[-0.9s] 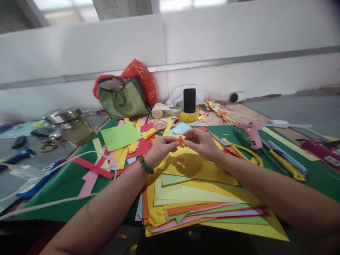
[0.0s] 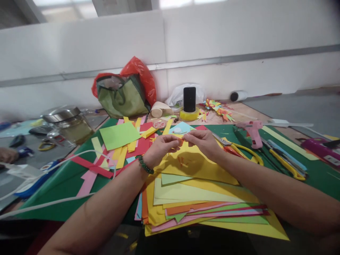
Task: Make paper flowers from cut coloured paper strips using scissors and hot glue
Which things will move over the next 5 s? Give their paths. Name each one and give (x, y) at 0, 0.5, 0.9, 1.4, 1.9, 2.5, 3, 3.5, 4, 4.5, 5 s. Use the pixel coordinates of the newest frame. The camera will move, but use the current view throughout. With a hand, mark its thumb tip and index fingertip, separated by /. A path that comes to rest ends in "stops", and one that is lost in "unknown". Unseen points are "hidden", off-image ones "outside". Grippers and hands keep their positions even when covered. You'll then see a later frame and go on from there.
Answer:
small orange paper circle: (181, 141) (182, 142) (181, 141) (183, 139) (182, 139) (181, 141) (184, 142) (185, 144) stops
red and yellow handled scissors: (231, 146) (231, 146) (231, 146) (231, 146) (231, 146) (240, 145) (246, 145) (241, 155) (232, 167) (227, 177) (228, 177)
left hand: (184, 142)/(181, 144) (184, 140)/(184, 144) (183, 139)/(182, 142) (185, 140)/(181, 142) (186, 140)/(179, 140) (185, 137)/(181, 139) (187, 141)/(185, 139) (187, 142)/(186, 140) (187, 142)/(185, 141) (190, 147)/(186, 148) (191, 148)/(188, 148)
right hand: (182, 137)/(183, 141) (181, 139)/(187, 143) (184, 144)/(182, 143) (185, 133)/(184, 140) (185, 133)/(185, 135) unknown

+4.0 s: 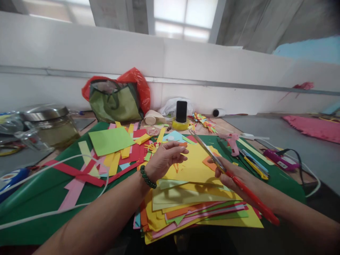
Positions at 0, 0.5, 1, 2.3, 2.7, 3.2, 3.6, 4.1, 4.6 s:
red and yellow handled scissors: (223, 169) (221, 176) (221, 176) (224, 179) (225, 179) (228, 181) (230, 183) (232, 179) (227, 174)
left hand: (188, 147)/(185, 147) (191, 152)/(186, 153) (191, 153)/(187, 153) (192, 154)/(187, 155) (193, 155)/(187, 155) (193, 158)/(189, 157) (194, 160)/(189, 159) (193, 159)/(189, 157) (195, 157)/(192, 157)
right hand: (214, 173)/(206, 164) (218, 180)/(206, 178) (217, 180)/(207, 178) (219, 184)/(208, 179) (220, 184)/(210, 179) (222, 187)/(210, 181) (222, 191)/(212, 183) (230, 183)/(217, 180) (224, 181)/(211, 175)

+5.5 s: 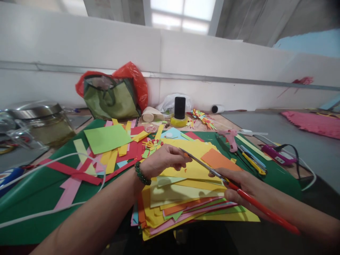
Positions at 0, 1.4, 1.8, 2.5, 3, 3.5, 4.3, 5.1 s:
small orange paper circle: (187, 157) (186, 159) (186, 160) (186, 162) (186, 162) (184, 149) (177, 140) (177, 139)
red and yellow handled scissors: (226, 181) (227, 183) (227, 183) (231, 186) (232, 186) (222, 157) (220, 152) (220, 152)
left hand: (191, 162)/(190, 164) (190, 166)/(188, 166) (189, 166)/(188, 167) (190, 168)/(186, 168) (189, 168)/(185, 168) (186, 148)/(184, 152) (181, 144)/(177, 140) (180, 140)/(176, 137)
right hand: (217, 192)/(204, 177) (222, 194)/(209, 179) (222, 196)/(208, 183) (225, 200)/(213, 189) (226, 200)/(216, 191) (214, 158)/(214, 153) (178, 140)/(178, 134) (179, 140)/(181, 133)

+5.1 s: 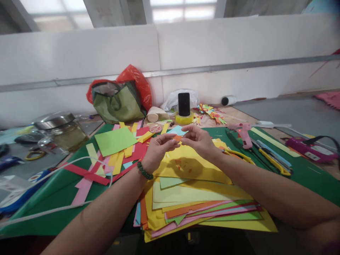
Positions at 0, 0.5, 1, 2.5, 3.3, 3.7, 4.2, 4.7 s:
small orange paper circle: (177, 139) (177, 139) (178, 141) (163, 130) (172, 143) (175, 143) (175, 142) (161, 130)
left hand: (180, 139)/(176, 136) (180, 138)/(176, 138) (181, 140)/(178, 137) (165, 128)/(161, 130) (175, 139)/(170, 140) (178, 142)/(173, 142) (178, 141)/(172, 142) (161, 127)/(156, 129)
right hand: (179, 140)/(182, 132) (180, 139)/(182, 130) (179, 142)/(181, 132) (186, 130)/(187, 125) (193, 212)/(191, 215) (189, 230)/(184, 219) (179, 156)/(182, 146) outside

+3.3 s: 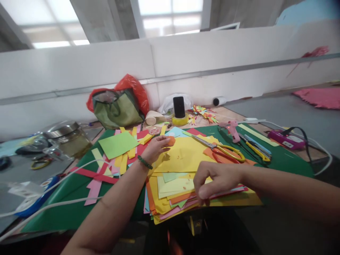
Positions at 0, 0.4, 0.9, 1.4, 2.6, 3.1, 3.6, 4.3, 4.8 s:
small orange paper circle: (171, 141) (173, 141) (173, 140) (160, 130) (178, 145) stops
light green paper square: (118, 145) (118, 145) (118, 145) (118, 145) (118, 145) (113, 141) (116, 132) (126, 138) (126, 138)
bunch of yellow and pink paper strips: (123, 159) (123, 159) (123, 159) (123, 159) (119, 153) (124, 150) (124, 144) (121, 135) (121, 135)
left hand: (173, 138)/(168, 139) (175, 140)/(171, 141) (175, 139)/(170, 141) (160, 128)/(155, 130) (136, 132)/(133, 130) (126, 150)/(128, 148) (118, 132)/(121, 131) (112, 142)/(109, 137) (118, 155)/(115, 147)
right hand: (190, 189)/(190, 197) (188, 201)/(185, 198) (177, 152)/(179, 143) outside/(186, 244) (182, 148)/(176, 146) (181, 148)/(176, 143) (180, 149)/(176, 147) stops

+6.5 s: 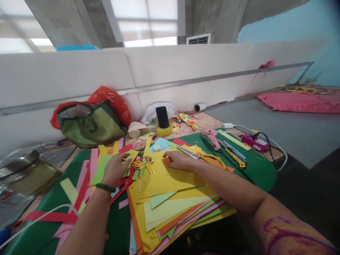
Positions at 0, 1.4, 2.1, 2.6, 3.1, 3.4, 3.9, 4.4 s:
light green paper square: (103, 168) (121, 167) (98, 168) stops
wide red paper strip: (180, 142) (180, 142) (180, 142) (180, 142) (180, 142) (180, 142) (179, 127) (178, 112)
left hand: (131, 158)/(130, 156) (124, 168)/(117, 159) (115, 167)/(114, 158) (123, 173)/(121, 174) (130, 188)/(125, 182) (133, 170)/(127, 172) (134, 163)/(131, 165) (133, 156)/(131, 156)
right hand: (167, 165)/(162, 157) (167, 159)/(165, 158) (165, 160)/(165, 160) (167, 164)/(165, 159) (166, 160)/(165, 155) (177, 140)/(177, 144) unknown

